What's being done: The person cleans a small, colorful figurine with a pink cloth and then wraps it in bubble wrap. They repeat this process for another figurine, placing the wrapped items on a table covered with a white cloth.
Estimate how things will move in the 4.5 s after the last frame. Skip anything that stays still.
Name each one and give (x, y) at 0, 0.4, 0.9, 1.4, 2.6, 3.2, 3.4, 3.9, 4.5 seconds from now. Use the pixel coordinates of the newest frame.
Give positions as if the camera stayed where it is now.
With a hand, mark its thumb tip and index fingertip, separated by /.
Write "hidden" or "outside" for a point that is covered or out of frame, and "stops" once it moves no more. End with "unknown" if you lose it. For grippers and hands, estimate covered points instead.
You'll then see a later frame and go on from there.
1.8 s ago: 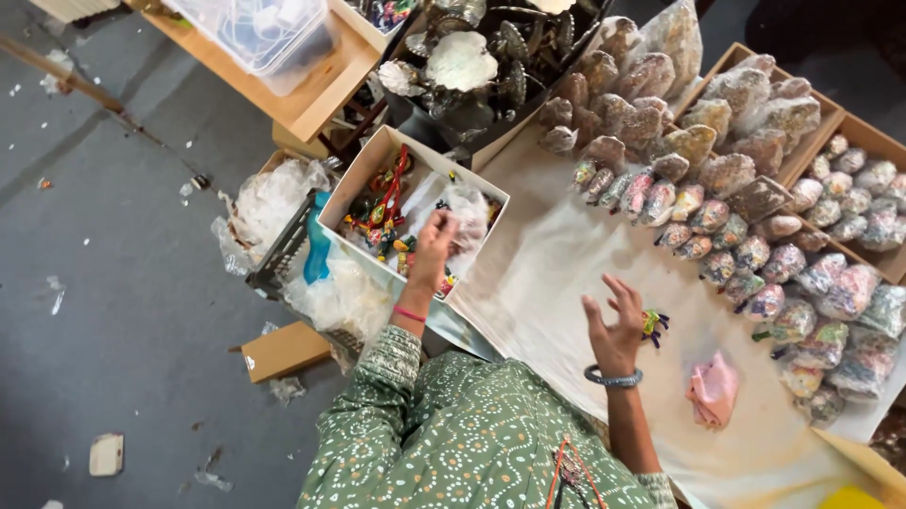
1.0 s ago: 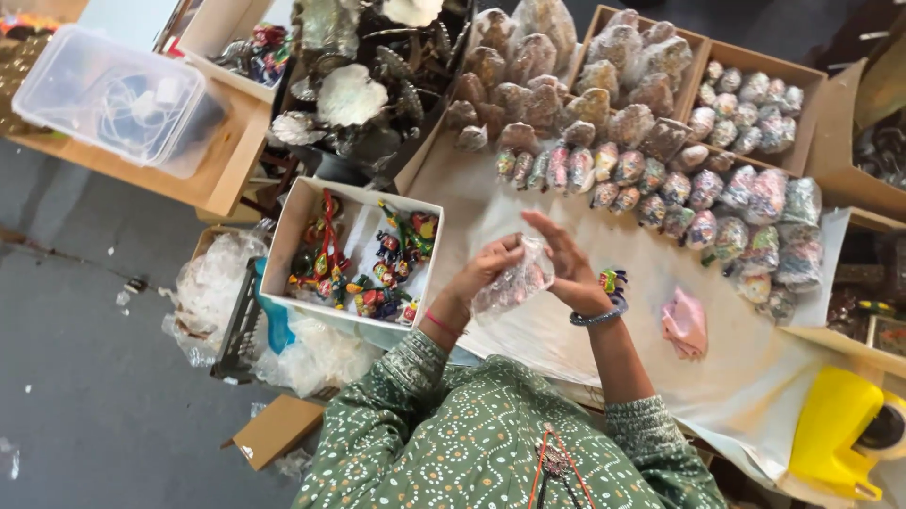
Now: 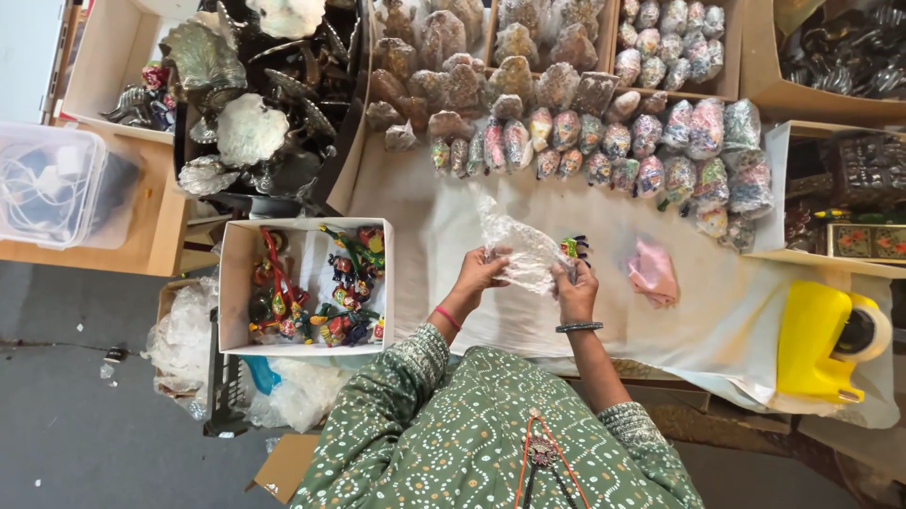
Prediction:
small colorful elephant figurine: (573, 249) (573, 249) (573, 249) (568, 263) (549, 253) (549, 252) (549, 252) (549, 252) (558, 258)
clear bubble wrap piece: (521, 252) (520, 262) (479, 237) (482, 228) (519, 243) (542, 289) (552, 266) (544, 250) (565, 257)
left hand: (508, 258)/(511, 250) (498, 261)/(502, 260) (513, 260)/(502, 264) (484, 262)/(493, 245) (511, 265)/(528, 249) (512, 301)/(517, 294) (517, 253)/(519, 261) (508, 242)/(508, 246) (553, 267)/(556, 251)
right hand: (556, 263)/(559, 261) (559, 279)/(561, 283) (513, 298)/(518, 291) (569, 260)/(553, 238) (564, 262)/(565, 246) (574, 272)/(575, 271) (600, 262)/(599, 268) (591, 242)/(589, 254) (586, 245)/(591, 249)

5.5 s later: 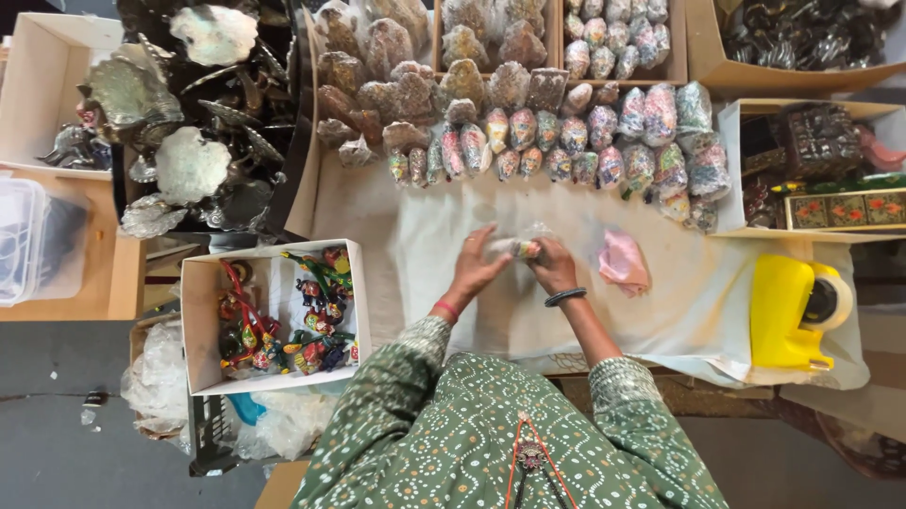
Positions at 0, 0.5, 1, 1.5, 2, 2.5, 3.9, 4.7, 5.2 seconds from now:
small colorful elephant figurine: (529, 250) (549, 253) (544, 233) (536, 247) (533, 242) (535, 239) (526, 247) (533, 253) (525, 253)
clear bubble wrap piece: (521, 245) (538, 240) (539, 223) (544, 240) (535, 238) (531, 245) (526, 243) (530, 253) (522, 252)
left hand: (506, 263)/(498, 228) (522, 248)/(538, 245) (544, 253)/(555, 243) (540, 256)/(536, 249) (533, 248)/(541, 236) (529, 240)/(540, 233) (528, 242)/(534, 232) (510, 238)/(537, 236) (514, 236)/(528, 233)
right hand: (526, 260)/(530, 243) (555, 262)/(532, 257) (560, 239)/(534, 252) (538, 235)/(576, 155) (554, 231)/(552, 223) (553, 234)/(556, 223) (546, 248)/(541, 243) (545, 269)/(539, 267) (546, 270)/(541, 264)

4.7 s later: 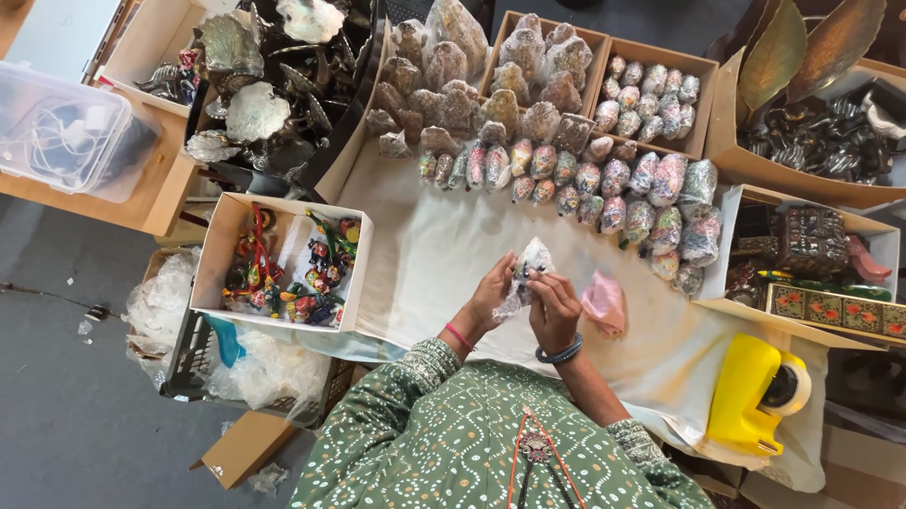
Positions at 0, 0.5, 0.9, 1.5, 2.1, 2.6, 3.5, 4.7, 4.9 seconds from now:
clear bubble wrap piece: (527, 271) (520, 271) (521, 272) (534, 249) (536, 276) (533, 278) (543, 283) stops
left hand: (513, 257)/(537, 261) (516, 254)/(529, 257) (523, 253)/(536, 254) (537, 251)/(532, 237) (531, 269)/(533, 260) (529, 272)/(535, 264) (534, 271)/(538, 268) stops
right hand: (537, 286)/(532, 281) (537, 286)/(534, 278) (536, 264)/(540, 257) (538, 265)/(548, 249) (537, 276)/(539, 261) (541, 274)/(543, 265) (554, 273)/(552, 271) (549, 287)/(552, 274) (540, 283)/(546, 271)

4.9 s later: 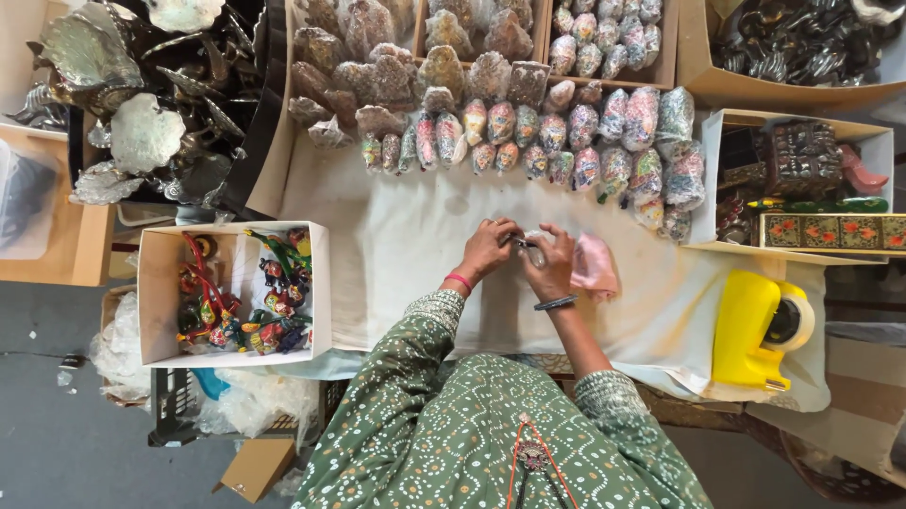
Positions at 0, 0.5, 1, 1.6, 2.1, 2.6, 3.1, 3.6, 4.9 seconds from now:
clear bubble wrap piece: (532, 247) (531, 241) (530, 246) (528, 249) (521, 240) (515, 240) (526, 239) stops
right hand: (523, 252)/(528, 239) (530, 254)/(529, 244) (537, 258)/(539, 239) (524, 271)/(532, 253) (525, 244)/(526, 242) (521, 238)/(516, 233) (526, 229)/(530, 225) (541, 239)/(543, 231) (547, 247)/(552, 244)

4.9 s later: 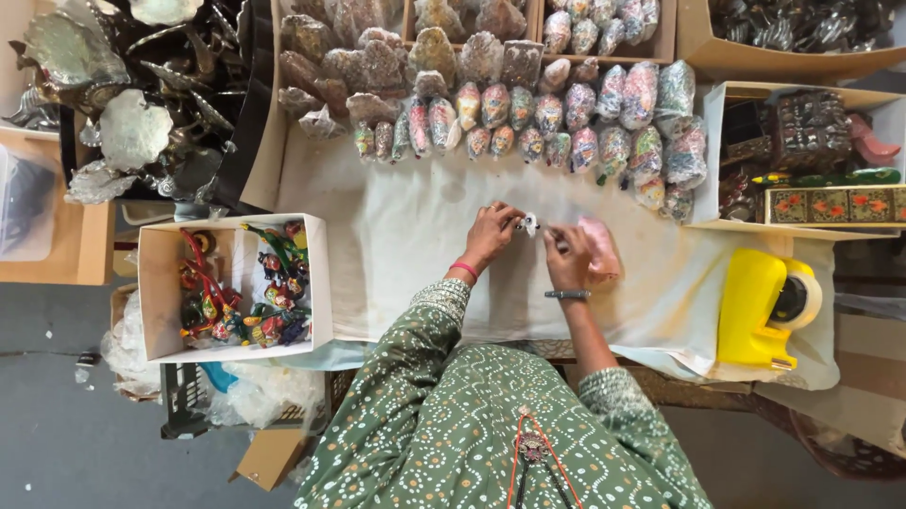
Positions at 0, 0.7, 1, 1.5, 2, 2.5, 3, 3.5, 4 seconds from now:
small colorful elephant figurine: (525, 223) (520, 221) (516, 222) (521, 235) (522, 239) (517, 237) (522, 243) stops
clear bubble wrap piece: (527, 223) (517, 220) (513, 221) (519, 235) (520, 241) (514, 237) (522, 243) stops
left hand: (520, 221)/(524, 218) (515, 234)/(513, 212) (510, 227)/(514, 220) (512, 231)/(518, 227) (521, 233)/(522, 233) (515, 242)/(518, 227) (516, 238)/(516, 232) (482, 230)/(488, 221) (509, 247)/(508, 230)
right hand: (550, 230)/(554, 227) (534, 222)/(538, 212) (528, 223)/(533, 218) (529, 241)/(534, 229) (525, 245)/(526, 231) (525, 244)/(526, 237) (521, 248)/(525, 240) (526, 247)/(528, 238) (533, 252)/(533, 246)

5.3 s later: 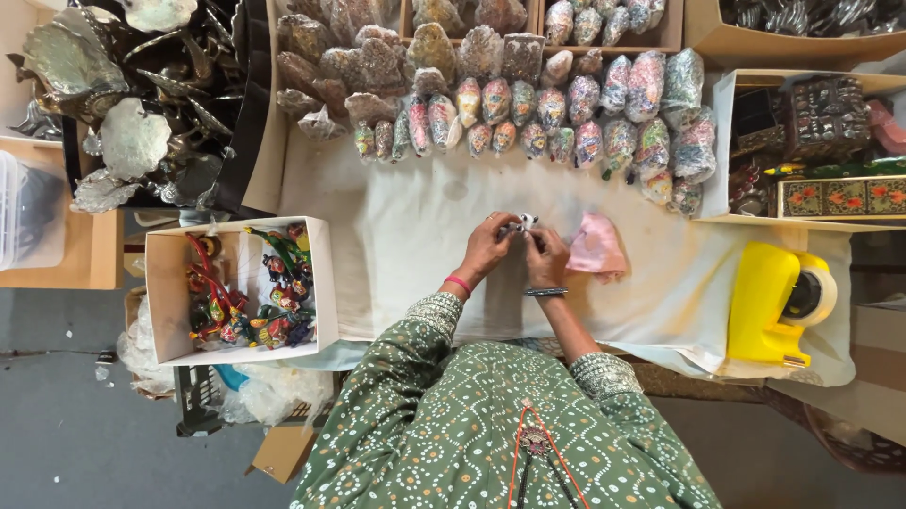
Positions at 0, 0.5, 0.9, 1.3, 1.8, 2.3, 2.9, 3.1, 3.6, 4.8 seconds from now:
left hand: (517, 235)/(520, 223) (513, 228)/(518, 218) (513, 229)/(516, 221) (519, 229)/(516, 220) (507, 225)/(506, 209) (513, 231)/(513, 220) (503, 226)/(504, 207) (518, 240)/(512, 214) (514, 235)/(513, 227) (512, 234)/(511, 227)
right hand: (527, 232)/(531, 231) (525, 233)/(527, 233) (522, 232)/(522, 235) (522, 234)/(525, 237) (521, 226)/(531, 220) (523, 228)/(529, 220) (523, 228)/(528, 222) (523, 229)/(528, 225) (528, 237)/(526, 224) (514, 248)/(518, 229)

